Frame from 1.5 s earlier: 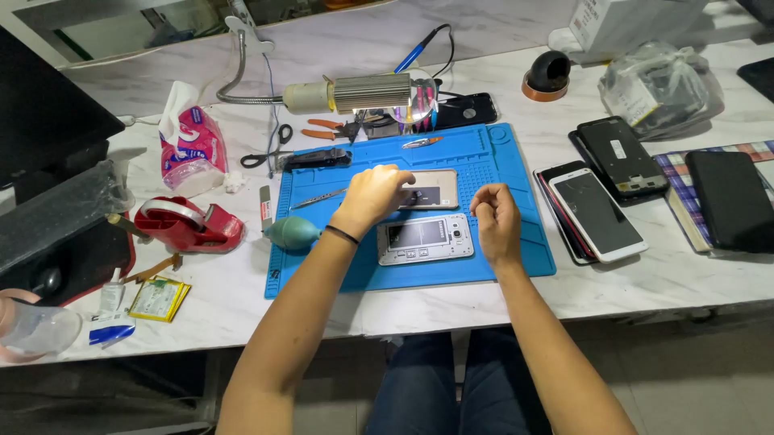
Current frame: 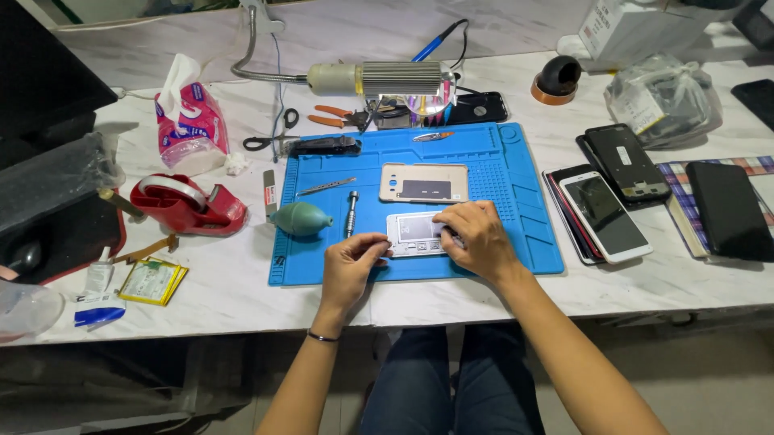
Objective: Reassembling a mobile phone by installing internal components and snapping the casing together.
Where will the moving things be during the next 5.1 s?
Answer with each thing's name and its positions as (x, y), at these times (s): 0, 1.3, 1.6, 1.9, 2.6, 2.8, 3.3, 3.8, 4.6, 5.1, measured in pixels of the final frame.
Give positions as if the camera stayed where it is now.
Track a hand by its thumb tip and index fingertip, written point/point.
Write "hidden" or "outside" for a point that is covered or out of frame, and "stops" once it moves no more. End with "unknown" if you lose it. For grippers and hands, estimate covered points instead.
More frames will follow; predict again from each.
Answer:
white Samsung phone with exposed battery: (429, 233) (450, 246) (448, 235) (456, 229) (458, 227) (458, 228) (458, 227) (459, 225) (457, 228) (455, 233)
tiny dark memory card: (389, 253) (378, 239) (378, 238) (378, 237) (427, 186) (427, 189) (433, 196) stops
left hand: (388, 245)/(389, 236) (379, 242)/(378, 236) (378, 241)/(378, 235) (376, 241)/(377, 236) (423, 189)/(421, 181) (423, 194)/(421, 187) (428, 199)/(426, 192) stops
right hand: (444, 230)/(436, 221) (427, 256)/(430, 228) (439, 215)/(436, 200) (464, 204)/(463, 187) (465, 203)/(472, 177) (465, 206)/(484, 171) (468, 203)/(494, 160) (466, 203)/(487, 160) (465, 203)/(489, 157) (462, 209)/(487, 159)

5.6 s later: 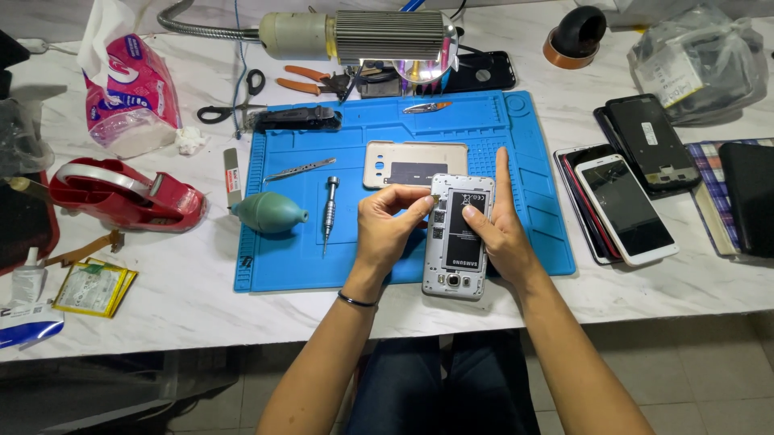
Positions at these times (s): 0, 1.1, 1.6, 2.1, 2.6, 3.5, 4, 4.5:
white Samsung phone with exposed battery: (458, 237) (455, 241) (461, 242) (457, 234) (488, 199) hidden hidden hidden
left hand: (436, 199)/(430, 190) (439, 208)/(434, 200) (438, 206)/(442, 203) (438, 208)/(440, 203) (472, 279)/(444, 193) (414, 250)/(454, 211) (422, 242)/(450, 211) outside
right hand: (469, 203)/(503, 145) (458, 218)/(492, 152) (467, 218)/(496, 152) (471, 209)/(502, 150) (500, 205)/(546, 173) unknown

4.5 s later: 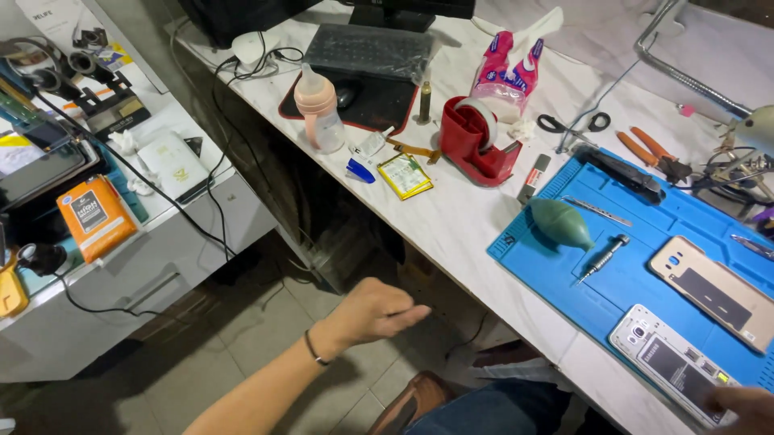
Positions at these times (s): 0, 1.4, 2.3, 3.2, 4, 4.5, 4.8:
magnet covered with a clump of screws: hidden hidden hidden (342, 101) (610, 305) (590, 304) (590, 304)
left hand: (426, 313)/(390, 320) (63, 147)/(70, 138) (16, 128)/(23, 131) (328, 133)/(343, 93) (592, 313)/(640, 305) (583, 315)/(632, 276) (569, 306)/(595, 281)

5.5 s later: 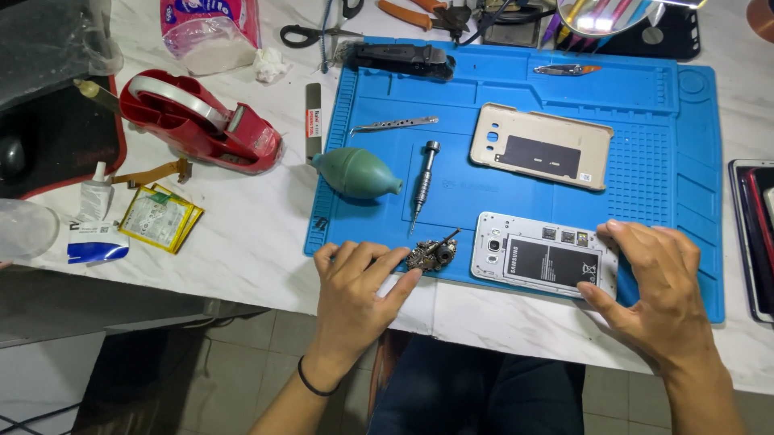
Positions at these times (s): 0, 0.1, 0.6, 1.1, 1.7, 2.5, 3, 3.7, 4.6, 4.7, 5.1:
tiny screw: hidden hidden hidden hidden hidden hidden (476, 237) (549, 307) hidden hidden hidden
left hand: (418, 270)/(406, 255) (417, 269)/(406, 254) (415, 253)/(416, 249) (421, 252)/(413, 252) (422, 250)/(402, 251) (422, 243)/(414, 256) (489, 268)/(480, 281) (545, 297)/(553, 304) (504, 292)/(512, 299) (504, 293)/(513, 300) (514, 293)/(521, 284)
right hand: (582, 290)/(611, 231) (581, 289)/(610, 230) (584, 289)/(617, 230) (587, 287)/(620, 229) (587, 287)/(620, 229) (592, 286)/(626, 230) (580, 299)/(592, 272) (569, 299)/(564, 296) (643, 290)/(618, 295) (642, 289)/(618, 294) (693, 288)/(661, 296)

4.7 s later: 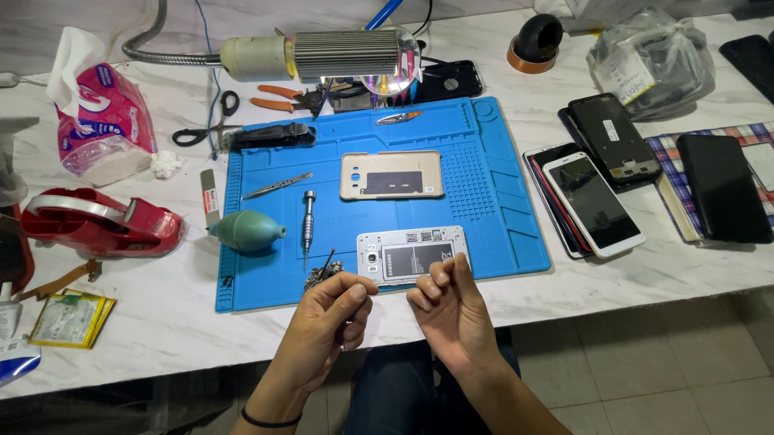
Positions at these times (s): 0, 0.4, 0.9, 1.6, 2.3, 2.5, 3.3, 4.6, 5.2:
left hand: (364, 288)/(374, 293) (365, 285)/(373, 277) (327, 215)/(331, 197) (310, 305)/(296, 288) (321, 294)/(307, 281) (317, 292)/(304, 281) (312, 281)/(310, 282) (334, 287)/(340, 297) (336, 282)/(340, 301)
right hand: (461, 257)/(447, 266) (487, 246)/(474, 259) (500, 226)/(500, 241) (489, 234)/(490, 247) (503, 234)/(502, 255) (501, 231)/(501, 253) (500, 234)/(501, 251) (498, 235)/(497, 247) (498, 235)/(497, 246)

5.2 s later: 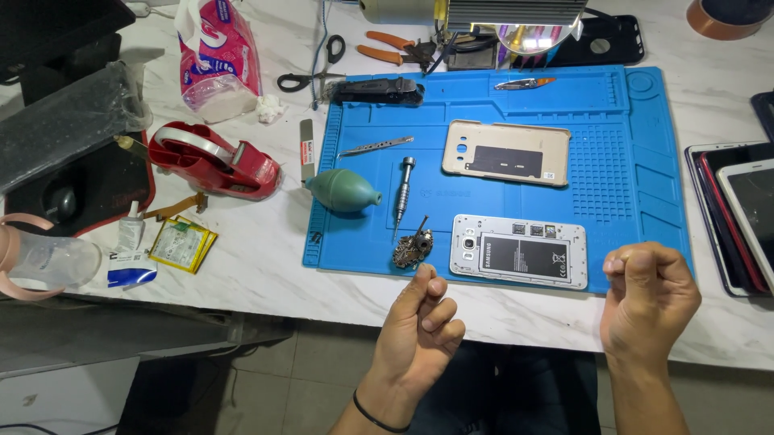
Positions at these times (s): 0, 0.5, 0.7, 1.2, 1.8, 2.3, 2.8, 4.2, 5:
silver precision screwdriver: (403, 191) (403, 191) (403, 191) (403, 191) (403, 191) (403, 191) hidden (479, 353) (488, 347)
left hand: (424, 264)/(425, 285) (432, 266)/(434, 280) (493, 242)/(490, 248) (492, 191)/(498, 191) (354, 253)/(360, 234) (348, 254)/(356, 237) (406, 182)/(402, 153) (463, 350)/(434, 326) (475, 344)/(451, 316)
right hand: (637, 250)/(628, 261) (635, 250)/(628, 261) (630, 250)/(619, 259) (629, 242)/(610, 258) (421, 266)/(430, 269) (452, 227)/(447, 223) (502, 208)/(508, 206) (539, 319)/(524, 322) (535, 314)/(524, 319)

